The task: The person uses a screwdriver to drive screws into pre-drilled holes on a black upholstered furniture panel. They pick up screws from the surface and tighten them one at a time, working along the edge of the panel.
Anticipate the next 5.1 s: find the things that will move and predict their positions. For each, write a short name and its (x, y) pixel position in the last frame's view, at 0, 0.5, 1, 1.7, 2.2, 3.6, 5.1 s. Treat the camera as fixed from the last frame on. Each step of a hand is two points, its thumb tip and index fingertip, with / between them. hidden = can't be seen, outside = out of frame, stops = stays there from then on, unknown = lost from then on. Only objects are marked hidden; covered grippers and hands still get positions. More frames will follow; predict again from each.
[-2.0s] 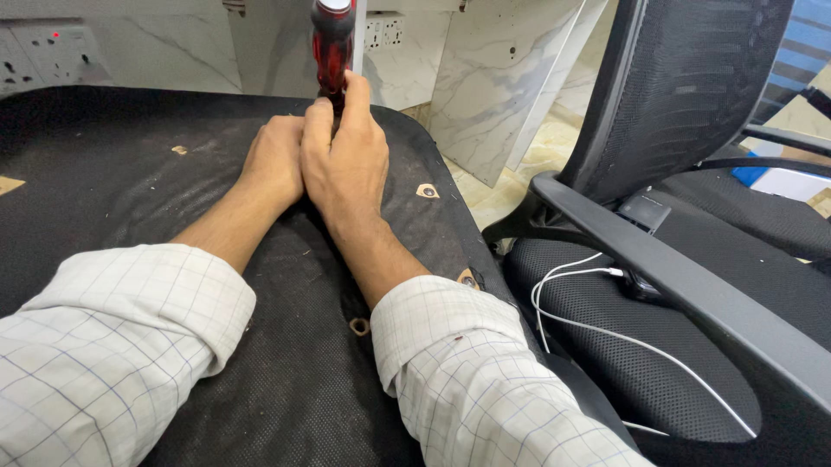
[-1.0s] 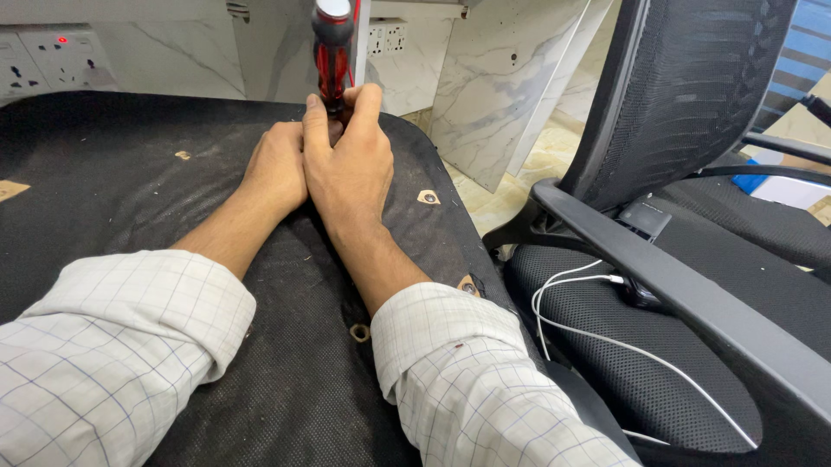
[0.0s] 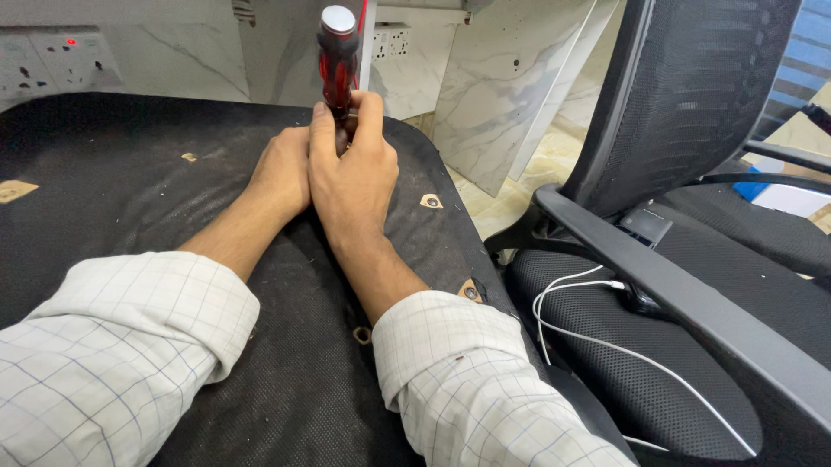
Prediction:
red and black screwdriver: (339, 90) (343, 98) (345, 98) (331, 94) (321, 93) (356, 92) (362, 100)
right hand: (320, 107)/(345, 99) (316, 106)/(349, 105) (324, 111)/(350, 104) (313, 110)/(342, 103) (310, 113)/(339, 95) (339, 112)/(353, 91) (331, 108)/(360, 115)

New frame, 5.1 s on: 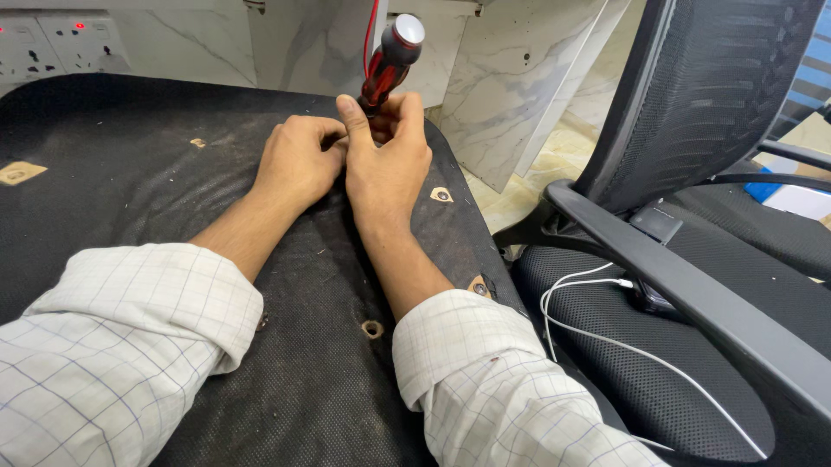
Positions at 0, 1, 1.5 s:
right hand: (346, 98)/(375, 106) (363, 103)/(391, 111) (358, 106)/(387, 100)

